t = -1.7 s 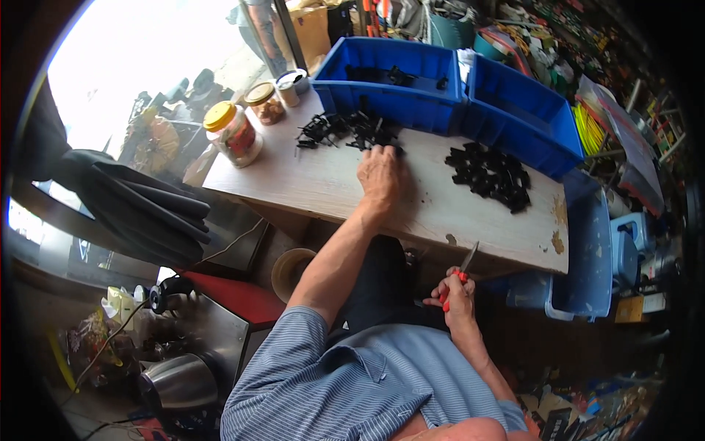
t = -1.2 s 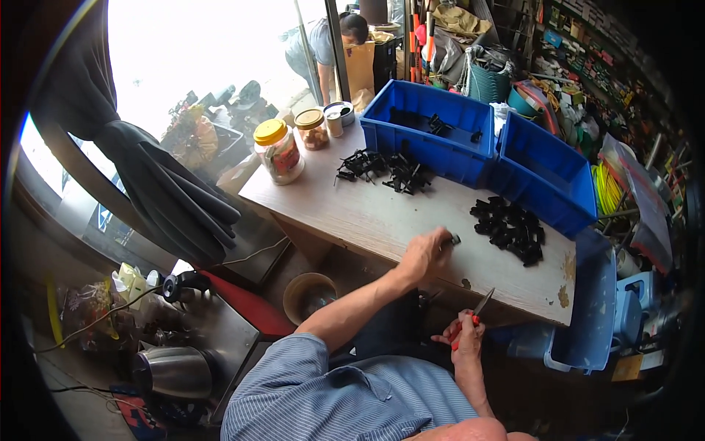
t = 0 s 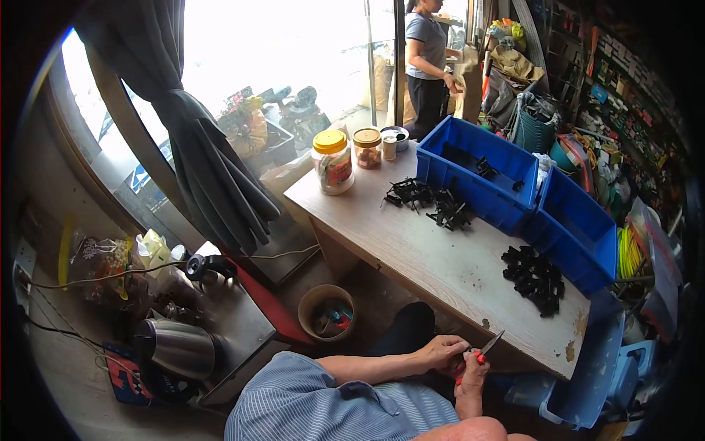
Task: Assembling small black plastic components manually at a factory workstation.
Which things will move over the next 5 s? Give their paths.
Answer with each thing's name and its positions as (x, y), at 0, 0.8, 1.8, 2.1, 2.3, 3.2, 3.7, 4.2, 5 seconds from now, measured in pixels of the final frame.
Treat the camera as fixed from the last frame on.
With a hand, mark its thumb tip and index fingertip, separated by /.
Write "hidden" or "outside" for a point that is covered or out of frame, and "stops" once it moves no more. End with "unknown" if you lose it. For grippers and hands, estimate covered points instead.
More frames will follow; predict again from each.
red-handled scissors: (481, 355) (474, 359) (483, 356) (484, 358) (483, 351) (464, 356) stops
small black plastic part: hidden hidden hidden hidden (465, 342) (477, 324) stops
left hand: (466, 342)/(469, 348) (462, 349)/(456, 356) (456, 365)/(464, 349) (460, 364)/(465, 353) (460, 346)/(460, 340) (473, 327)/(472, 323) (473, 329)/(472, 323) stops
right hand: (468, 352)/(470, 352) (461, 353)/(462, 359) (473, 350)/(471, 350) (473, 351)/(470, 352) (474, 345)/(469, 347) (448, 356)/(449, 350) (451, 354)/(452, 347) (448, 359)/(446, 353) (447, 356)/(442, 356)

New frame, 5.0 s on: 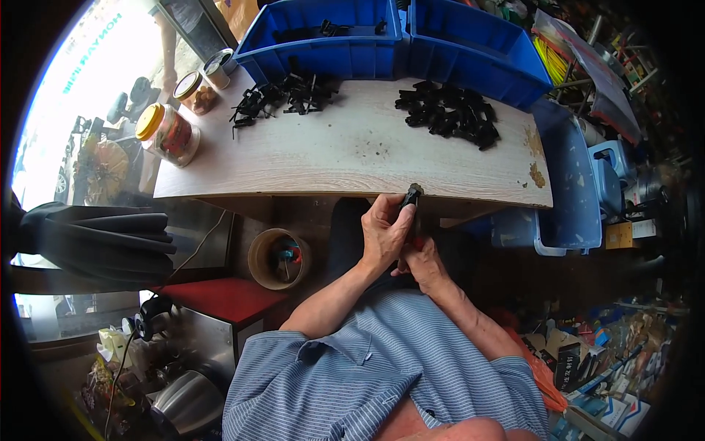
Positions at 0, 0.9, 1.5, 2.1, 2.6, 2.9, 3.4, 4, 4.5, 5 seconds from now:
red-handled scissors: (418, 238) (439, 226) (431, 228) (431, 229) (432, 230) (431, 231) (431, 232) (434, 227) (445, 218) (449, 225)
small black plastic part: hidden hidden hidden hidden hidden (348, 120) (350, 122) (353, 126) (428, 203) (433, 208)
left hand: (411, 206)/(406, 201) (418, 123)/(416, 107) (313, 117)/(304, 96) (299, 116)/(290, 99) (298, 128)/(296, 108) (291, 126)/(285, 103) (362, 140)/(349, 129) (361, 142)/(360, 135) (420, 214)/(426, 205) (426, 219)/(434, 215)
right hand: (400, 243)/(396, 244) (424, 233)/(420, 233) (416, 232)/(414, 232) (416, 232)/(414, 233) (416, 232)/(414, 233) (416, 233)/(414, 234) (415, 235)/(413, 236) (418, 230)/(416, 235) (434, 218)/(429, 223) (434, 219)/(430, 221)

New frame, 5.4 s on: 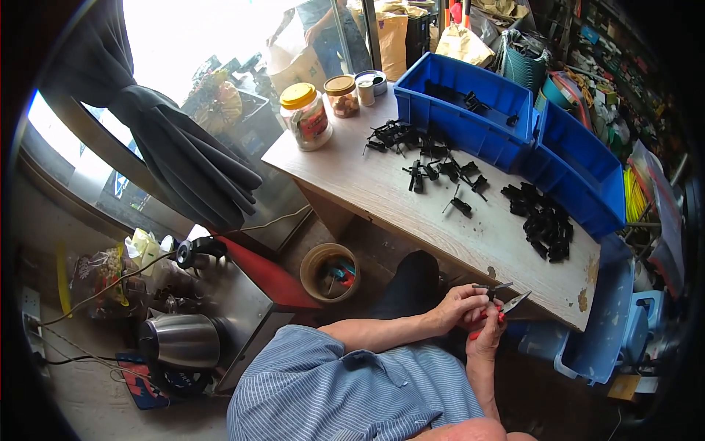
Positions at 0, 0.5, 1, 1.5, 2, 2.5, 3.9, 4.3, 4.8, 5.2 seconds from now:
red-handled scissors: (501, 313) (500, 313) (497, 312) (489, 311) (498, 308) (493, 310) (476, 309) (474, 308) (472, 321) (488, 307)
small black plastic part: (491, 293) hidden hidden hidden hidden hidden (492, 273) (492, 273) (503, 276) hidden
left hand: (484, 297)/(494, 299) (479, 291)/(486, 283) (482, 296)/(481, 303) (478, 303)/(476, 306) (469, 300)/(478, 294) (467, 316)/(475, 302) (488, 277)/(485, 274) (488, 280)/(487, 273) (499, 282)/(496, 275) (534, 243)/(535, 225)
right hand: (491, 303)/(488, 301) (485, 307)/(488, 304) (481, 309)/(484, 312) (472, 308)/(475, 316) (484, 301)/(484, 306) (481, 301)/(481, 303) (465, 304)/(464, 298) (467, 303)/(465, 295) (475, 299)/(465, 298) (480, 301)/(473, 305)

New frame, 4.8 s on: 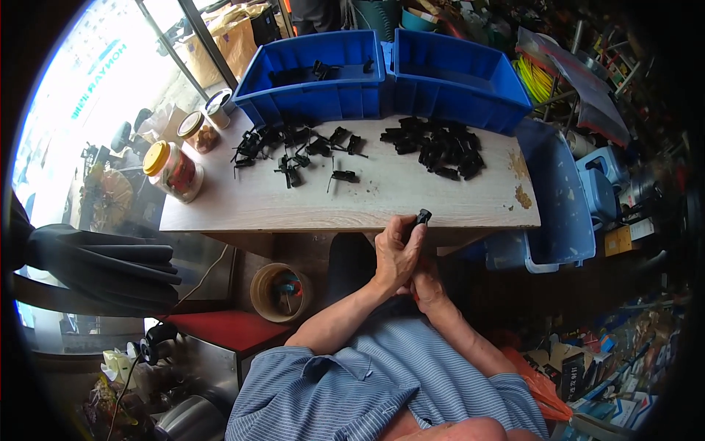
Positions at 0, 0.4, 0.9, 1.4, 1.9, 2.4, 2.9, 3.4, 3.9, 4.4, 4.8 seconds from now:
red-handled scissors: (416, 276) (427, 253) (429, 254) (440, 250) (432, 252) (428, 254) (429, 257) (436, 249) (432, 253) (417, 259) (410, 263)
small black plastic part: (344, 176) (344, 176) (351, 174) (412, 253) hidden hidden hidden hidden hidden (396, 229) (400, 225)
left hand: (421, 227)/(415, 221) (435, 173)/(428, 154) (342, 186)/(347, 168) (406, 261)/(407, 253) (390, 240)/(406, 250) (405, 253)/(410, 258) (409, 253)/(412, 258) (406, 270)/(410, 249) (409, 269)/(404, 259) (395, 237)/(392, 230) (400, 232)/(396, 226)
right hand: (406, 255)/(399, 257) (415, 252)/(411, 259) (416, 259)/(413, 259) (424, 253)/(418, 243) (416, 258)/(415, 254) (413, 259)/(414, 262) (412, 261)/(416, 268) (419, 248)/(420, 251) (417, 252)/(416, 254) (404, 265)/(400, 265) (397, 269)/(392, 267)

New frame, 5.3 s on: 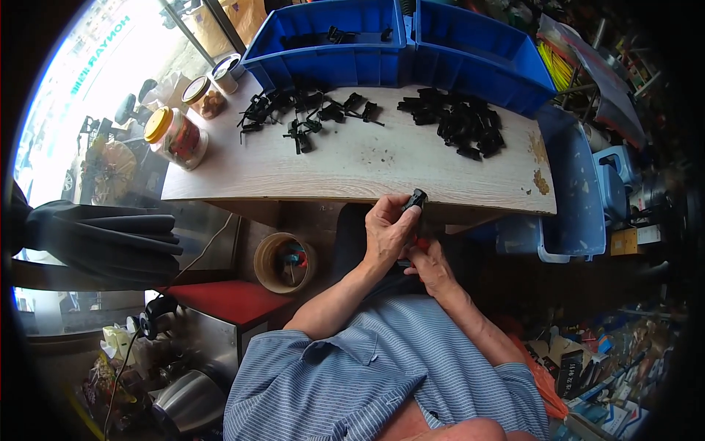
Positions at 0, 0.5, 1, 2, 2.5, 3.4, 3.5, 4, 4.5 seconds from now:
left hand: (415, 207)/(410, 201) (418, 209)/(413, 204) (416, 211)/(411, 206) (416, 212)/(410, 207) (419, 212)/(415, 208) (416, 213)/(412, 208) (417, 214)/(414, 209) (420, 215)/(422, 213) (422, 219)/(421, 218)
right hand: (407, 249)/(405, 239) (410, 252)/(405, 253) (408, 252)/(400, 246) (408, 250)/(405, 235) (410, 253)/(406, 247) (409, 254)/(407, 242) (409, 256)/(407, 245) (411, 259)/(406, 250) (411, 259)/(406, 254)

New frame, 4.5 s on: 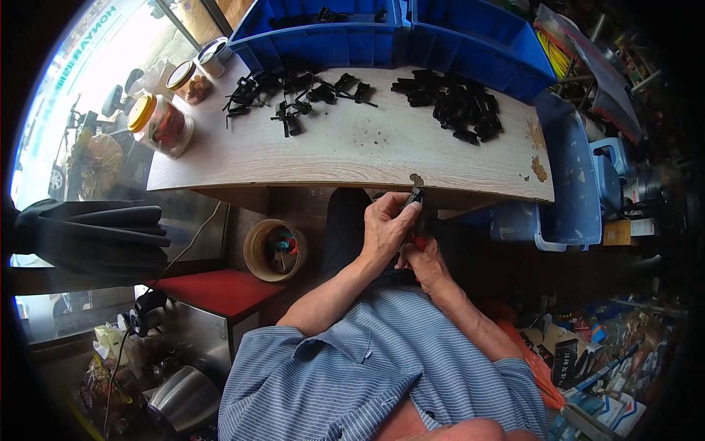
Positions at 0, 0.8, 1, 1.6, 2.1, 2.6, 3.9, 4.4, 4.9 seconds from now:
small black plastic part: (415, 197) (412, 194) (412, 193) (414, 196) (413, 197) (407, 199) (400, 204) stops
left hand: (417, 204)/(416, 203) (413, 202)/(411, 198) (414, 201)/(411, 200) (417, 204)/(414, 200) (417, 207)/(412, 201) (413, 206)/(407, 202) (386, 201)/(406, 209) (386, 203)/(404, 208) (399, 208)/(397, 201)

